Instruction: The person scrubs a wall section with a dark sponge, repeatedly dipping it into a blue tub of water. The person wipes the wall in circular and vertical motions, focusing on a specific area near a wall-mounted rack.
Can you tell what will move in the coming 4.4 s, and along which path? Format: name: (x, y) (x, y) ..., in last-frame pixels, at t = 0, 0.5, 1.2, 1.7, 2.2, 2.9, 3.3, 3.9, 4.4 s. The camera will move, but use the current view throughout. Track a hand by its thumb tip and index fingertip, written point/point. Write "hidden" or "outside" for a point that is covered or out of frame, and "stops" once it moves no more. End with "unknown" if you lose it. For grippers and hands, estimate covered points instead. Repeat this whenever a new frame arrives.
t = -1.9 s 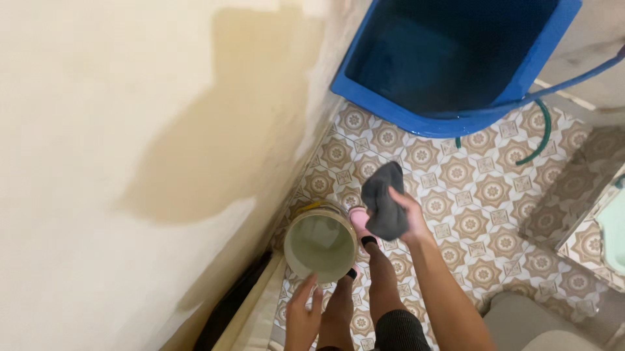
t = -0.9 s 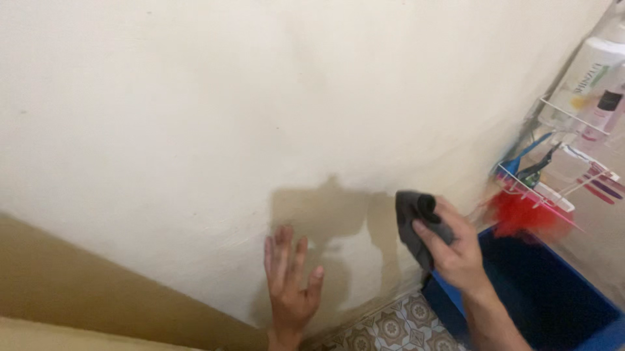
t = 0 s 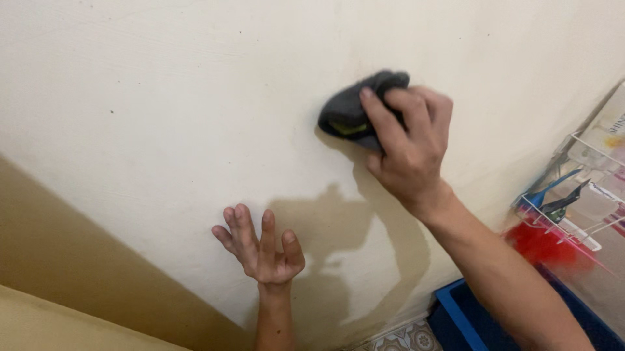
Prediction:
dark gray sponge: (361, 110) (356, 129) (332, 52) (337, 138) (334, 93) (405, 245) (401, 241) (291, 235) (286, 225)
left hand: (284, 231)/(266, 208) (286, 228)/(270, 206) (277, 225)/(265, 204) (278, 223)/(268, 203) (272, 229)/(266, 207) (258, 234)/(253, 215) (244, 241)/(235, 226) (243, 250)/(233, 228) (239, 250)/(228, 230)
right hand: (381, 133)/(367, 94) (375, 145)/(359, 114) (364, 81)/(346, 40) (354, 146)/(334, 121) (354, 107)/(338, 87) (404, 248)/(404, 229) (402, 251)/(399, 231) (303, 243)/(287, 227) (303, 237)/(285, 220)

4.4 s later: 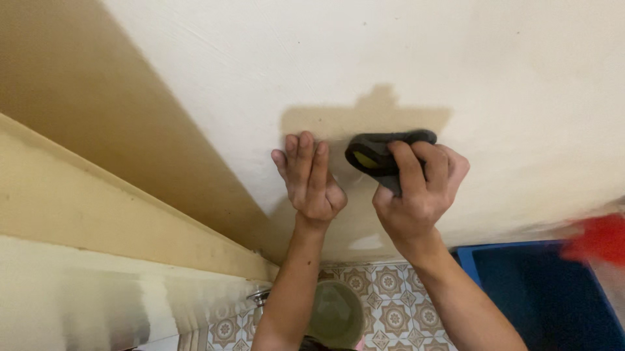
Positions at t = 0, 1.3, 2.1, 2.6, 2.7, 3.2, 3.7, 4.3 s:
dark gray sponge: (386, 159) (355, 175) (459, 267) outside outside outside (517, 341) outside
left hand: (315, 167)/(318, 140) (319, 186)/(315, 154) (323, 177)/(324, 149) (434, 295)/(443, 282) (425, 313)/(432, 302) (352, 331)/(351, 325) (358, 337)/(356, 332) (375, 327)/(373, 319)
right hand: (396, 178)/(394, 152) (362, 186)/(361, 164) (478, 253)/(460, 240) outside outside outside (523, 340)/(517, 334) outside/(440, 341)

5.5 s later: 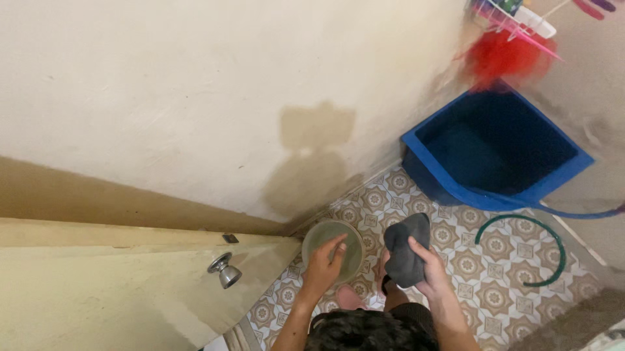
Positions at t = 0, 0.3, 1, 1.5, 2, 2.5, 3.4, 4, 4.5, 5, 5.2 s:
dark gray sponge: (406, 250) (409, 208) (394, 121) (365, 100) (311, 84) (330, 60) (302, 89) (307, 75) (295, 90) (288, 98) (275, 125)
left hand: (344, 245)/(346, 235) (318, 200)/(318, 189) (260, 128)/(251, 107) (249, 103)/(230, 74) (249, 107)/(227, 79) (253, 107)/(229, 78) (250, 109)/(228, 77) (240, 118)/(230, 78) (241, 121)/(227, 79) stops
right hand: (414, 240)/(406, 235) (414, 196)/(407, 191) (391, 115)/(387, 109) (361, 98)/(361, 91) (306, 81)/(312, 71) (322, 68)/(327, 59) (308, 83)/(307, 70) (307, 77)/(312, 65) (295, 94)/(294, 81) (291, 107)/(289, 91) (277, 127)/(273, 112)

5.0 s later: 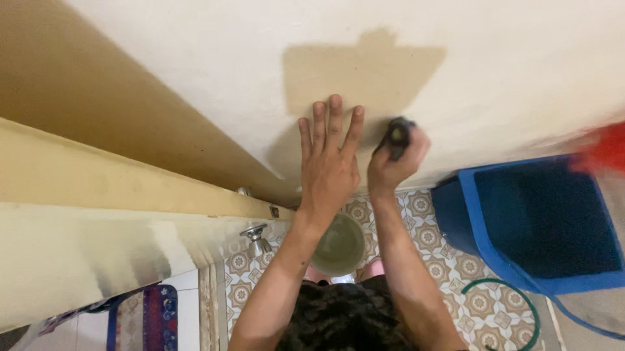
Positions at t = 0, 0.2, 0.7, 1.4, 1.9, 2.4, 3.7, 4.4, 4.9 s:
dark gray sponge: (395, 137) (366, 156) (380, 143) (469, 114) (502, 105) (464, 114) (510, 96) (414, 203) (397, 229)
left hand: (347, 150)/(360, 109) (347, 151)/(360, 108) (351, 151)/(367, 109) (358, 150)/(369, 107) (356, 151)/(368, 108) (355, 152)/(365, 109) (365, 151)/(366, 110) (388, 197)/(379, 164) (383, 221)/(378, 196)
right hand: (392, 147)/(402, 133) (365, 158)/(371, 144) (390, 150)/(390, 132) (465, 112)/(478, 110) (491, 102)/(511, 99) (472, 95)/(486, 88) (511, 83)/(524, 84) (427, 188)/(404, 183) (400, 207)/(418, 174)

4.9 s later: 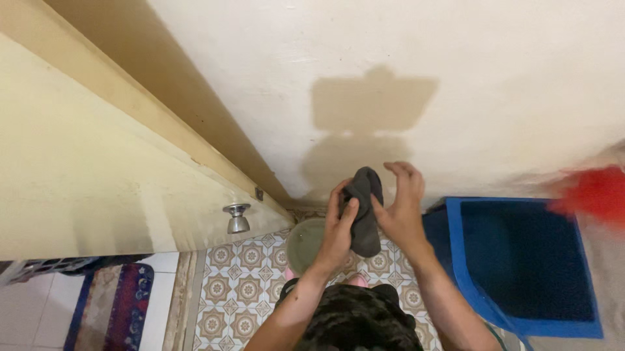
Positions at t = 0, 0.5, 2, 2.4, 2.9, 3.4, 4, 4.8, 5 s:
dark gray sponge: (364, 211) (366, 106) (351, 100) (401, 103) (337, 107) (390, 108) (404, 119) (397, 111) (328, 113)
left hand: (352, 199)/(353, 181) (384, 105)/(375, 99) (365, 98)/(359, 92) (420, 107)/(415, 100) (349, 106)/(341, 100) (398, 116)/(396, 109) (418, 125)/(416, 116) (406, 115)/(401, 106) (342, 109)/(335, 105)
right hand: (371, 193)/(389, 164) (619, 25)/(623, 3) (484, 98)/(482, 72) (526, 77)/(552, 46) (544, 67)/(566, 34) (532, 65)/(566, 30) (529, 69)/(557, 37) (522, 67)/(545, 39) (528, 72)/(556, 40)

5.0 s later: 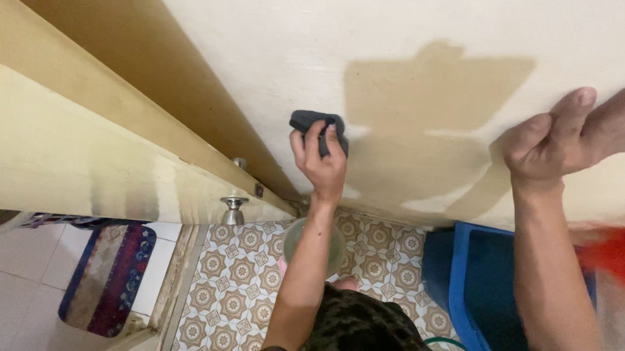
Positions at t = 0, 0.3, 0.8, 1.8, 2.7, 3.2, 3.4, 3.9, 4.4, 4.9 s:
dark gray sponge: (320, 130) (390, 149) (333, 146) (421, 144) (399, 132) (383, 116) (327, 110) (380, 110) (303, 140) (304, 137)
left hand: (335, 129)/(328, 123) (405, 153)/(399, 147) (337, 140)/(331, 136) (434, 148)/(427, 142) (408, 136)/(402, 130) (401, 120)/(392, 113) (344, 107)/(333, 101) (390, 125)/(386, 115) (313, 134)/(304, 130) (315, 133)/(307, 130)
right hand: (543, 124)/(576, 98) (537, 129)/(573, 102) (540, 123)/(580, 96) (529, 124)/(564, 99) (533, 122)/(575, 94) (535, 122)/(573, 95) (537, 124)/(572, 99) (529, 112)/(576, 77) (519, 108)/(514, 76) (520, 111)/(515, 76)

